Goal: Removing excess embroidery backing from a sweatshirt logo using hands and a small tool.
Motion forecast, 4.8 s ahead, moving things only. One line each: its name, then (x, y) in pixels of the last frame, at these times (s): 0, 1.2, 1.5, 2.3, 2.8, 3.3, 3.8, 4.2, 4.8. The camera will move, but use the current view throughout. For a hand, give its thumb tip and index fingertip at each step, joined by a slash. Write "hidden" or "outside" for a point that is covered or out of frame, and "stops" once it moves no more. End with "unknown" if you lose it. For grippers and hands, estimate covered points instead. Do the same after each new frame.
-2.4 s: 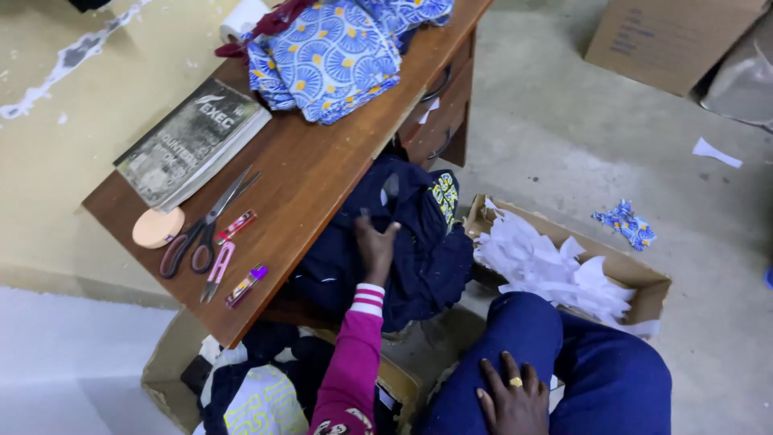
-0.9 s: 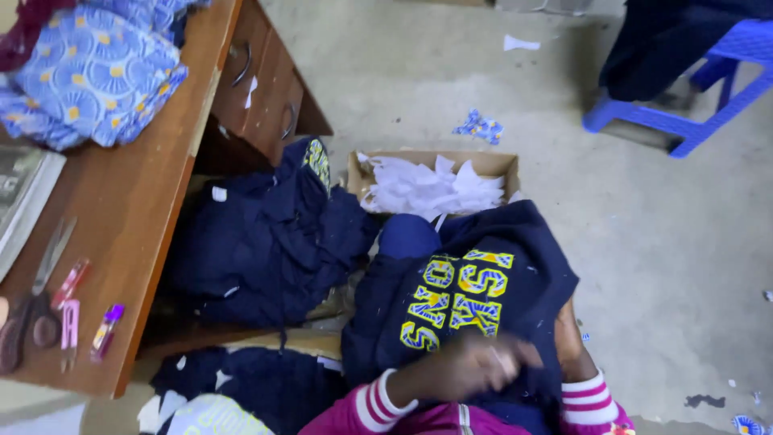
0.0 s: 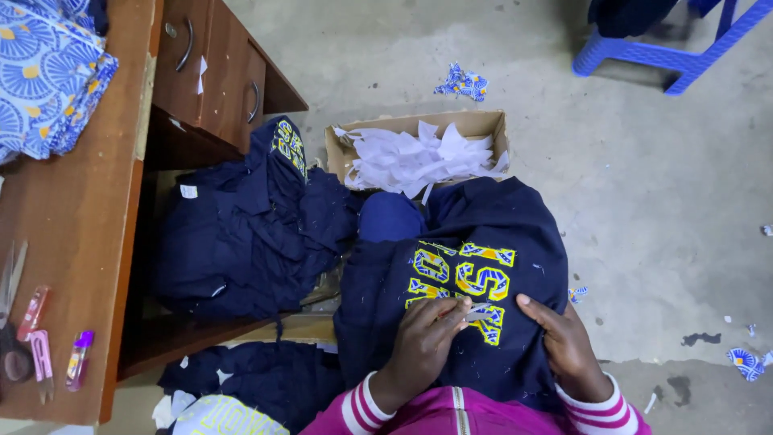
small metal thread snips: (473, 314) (473, 309) (474, 311) (462, 313) (439, 310) (440, 304) (442, 301) (461, 312) (446, 306)
left hand: (464, 321)/(470, 301) (459, 317)/(467, 297) (456, 319)/(468, 300) (455, 324)/(458, 299) (442, 315)/(439, 291) (439, 310)/(433, 290) (436, 308)/(438, 291) (457, 317)/(460, 295) (449, 318)/(445, 294)
right hand: (530, 316)/(521, 295) (511, 320)/(515, 286) (513, 324)/(520, 291) (507, 331)/(510, 290) (520, 344)/(512, 291) (520, 340)/(484, 285) (507, 391)/(473, 320) (490, 314)/(472, 297) (494, 311)/(493, 294)

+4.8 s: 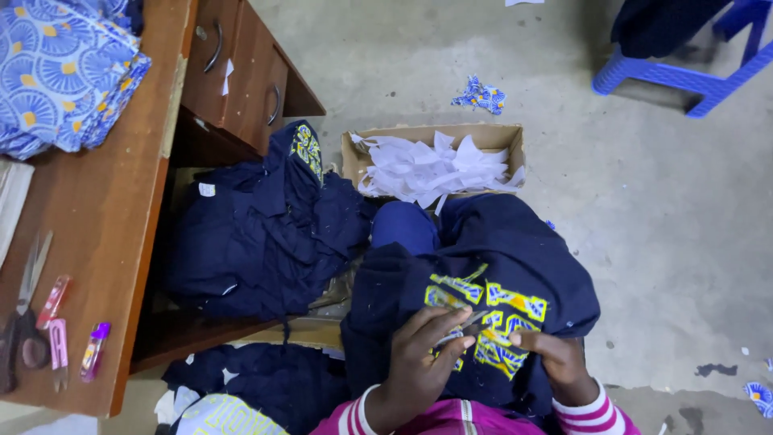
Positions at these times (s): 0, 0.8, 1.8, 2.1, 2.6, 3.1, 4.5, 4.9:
small metal thread snips: (467, 324) (457, 314) (469, 318) (468, 320) (465, 325) (465, 322) (486, 333) (499, 328)
left hand: (470, 335)/(467, 311) (459, 325)/(459, 307) (467, 328)/(467, 309) (465, 327)/(466, 310) (458, 333)/(462, 313) (442, 330)/(459, 316) (481, 339)/(491, 321) (484, 337)/(495, 321)
right hand: (513, 331)/(513, 312) (501, 356)/(498, 330) (496, 353)/(498, 328) (499, 354)/(499, 328) (500, 350)/(501, 313) (499, 357)/(501, 333) (535, 330)/(549, 289) (530, 321)/(544, 275)

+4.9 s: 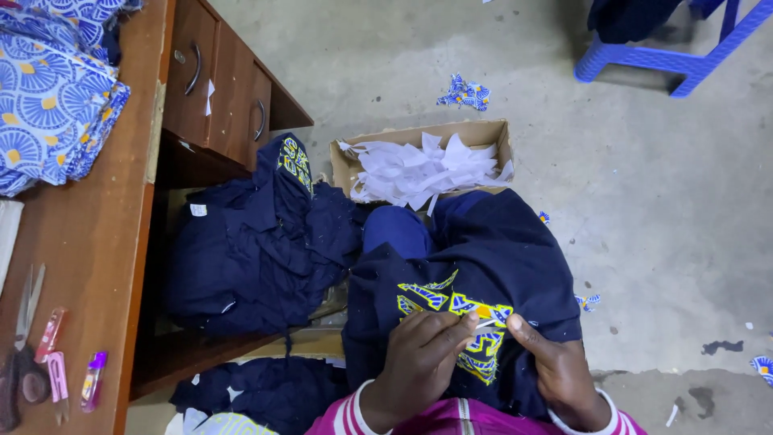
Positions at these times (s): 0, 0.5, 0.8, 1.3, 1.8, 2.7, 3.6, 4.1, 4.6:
navy sweatshirt with yellow-edged letters: (464, 302) (462, 299) (461, 300) (447, 306) (450, 302) (453, 303) (462, 303) stops
small metal thread snips: (481, 325) (491, 331) (479, 326) (395, 309) (443, 324) (471, 332) (459, 325) (461, 332) (466, 332)
left hand: (467, 335)/(476, 318) (488, 338)/(483, 313) (478, 336)/(474, 311) (413, 300)/(409, 276) (448, 329)/(447, 305) (465, 341)/(467, 326) (455, 333)/(456, 315) (453, 336)/(458, 324) (458, 338)/(460, 322)
right hand: (513, 315)/(526, 268) (532, 354)/(526, 319) (529, 344)/(521, 319) (487, 340)/(475, 304) (515, 311)/(507, 305) (492, 314)/(487, 291) (538, 333)/(510, 314) (539, 334)/(506, 317) (527, 332)/(506, 317)

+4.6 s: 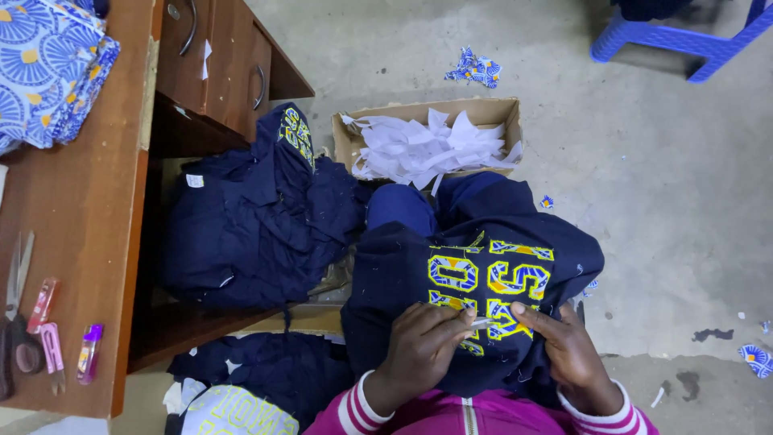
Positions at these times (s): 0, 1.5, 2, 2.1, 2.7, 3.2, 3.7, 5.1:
small metal thread snips: (478, 323) (482, 328) (486, 327) (487, 328) (487, 330) (500, 340) (503, 337) (503, 328)
left hand: (469, 328)/(473, 313) (478, 337)/(478, 318) (475, 334)/(478, 319) (476, 334)/(479, 320) (480, 336)/(484, 322) (489, 348)/(494, 328) (489, 343)/(500, 333) (495, 332)/(502, 323)
right hand: (536, 322)/(515, 306) (505, 308)/(502, 286) (506, 307)/(511, 278) (506, 306)/(512, 277) (514, 301)/(510, 275) (517, 302)/(507, 282) (515, 301)/(509, 288) (528, 321)/(517, 297)

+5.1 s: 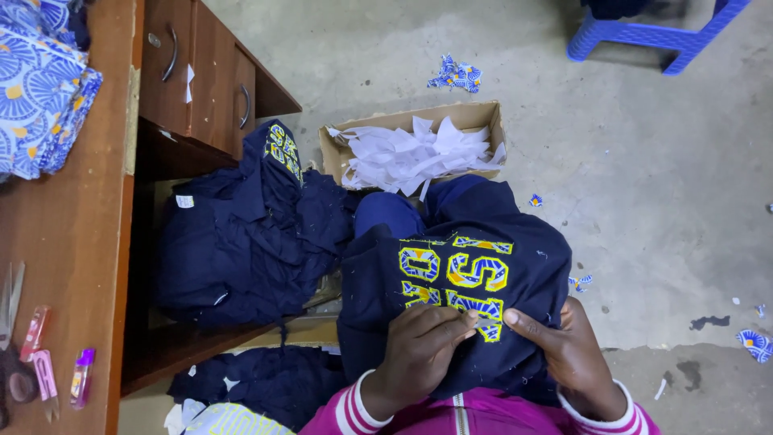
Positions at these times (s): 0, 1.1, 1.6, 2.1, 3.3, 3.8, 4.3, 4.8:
navy sweatshirt with yellow-edged letters: (453, 290) (454, 290) (451, 291) (450, 293) (444, 293) (436, 293) (440, 295) (443, 295)
small metal thread snips: (478, 321) (476, 328) (478, 323) (478, 315) (401, 302) (426, 314) stops
left hand: (472, 327)/(476, 317) (468, 335)/(471, 316) (467, 332)/(472, 317) (469, 317)/(474, 306) (415, 316)/(403, 271) (415, 321)/(418, 300) stops
right hand: (505, 314)/(495, 292) (509, 311)/(498, 281) (507, 312)/(494, 286) (504, 311)/(488, 282) (521, 286)/(498, 274) (517, 280)/(490, 262) stops

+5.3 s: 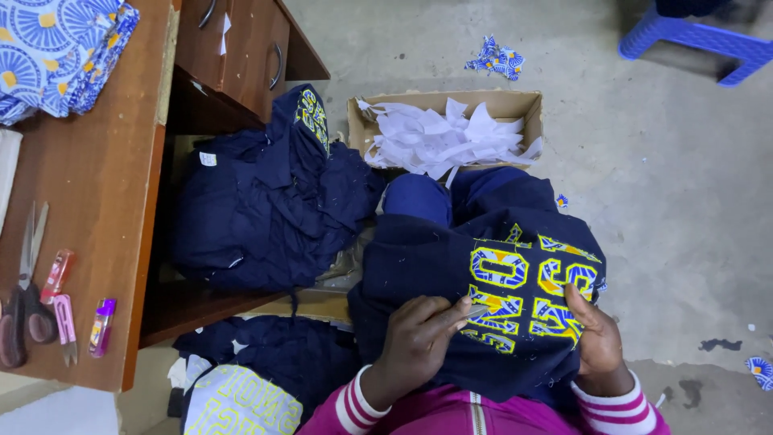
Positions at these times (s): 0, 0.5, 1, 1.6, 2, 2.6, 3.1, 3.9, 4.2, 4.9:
small metal thread snips: (473, 312) (473, 314) (476, 315) (475, 320) (481, 320) (474, 300) (486, 314) (460, 292) (457, 297) (462, 293)
left hand: (459, 319)/(469, 299) (459, 319)/(469, 299) (467, 319)/(477, 302) (471, 331)/(467, 308) (475, 329)/(476, 312) (475, 310)/(472, 287) (477, 316)/(484, 303) (459, 303)/(458, 286) (449, 301)/(451, 289) (457, 301)/(457, 284)
right hand: (571, 285)/(539, 272) (571, 287)/(540, 272) (570, 287)/(539, 271) (563, 279)/(528, 268) (564, 286)/(538, 273) (511, 314)/(506, 279) (543, 315)/(530, 297) (552, 329)/(538, 298) (559, 325)/(534, 285) (547, 280)/(514, 264)

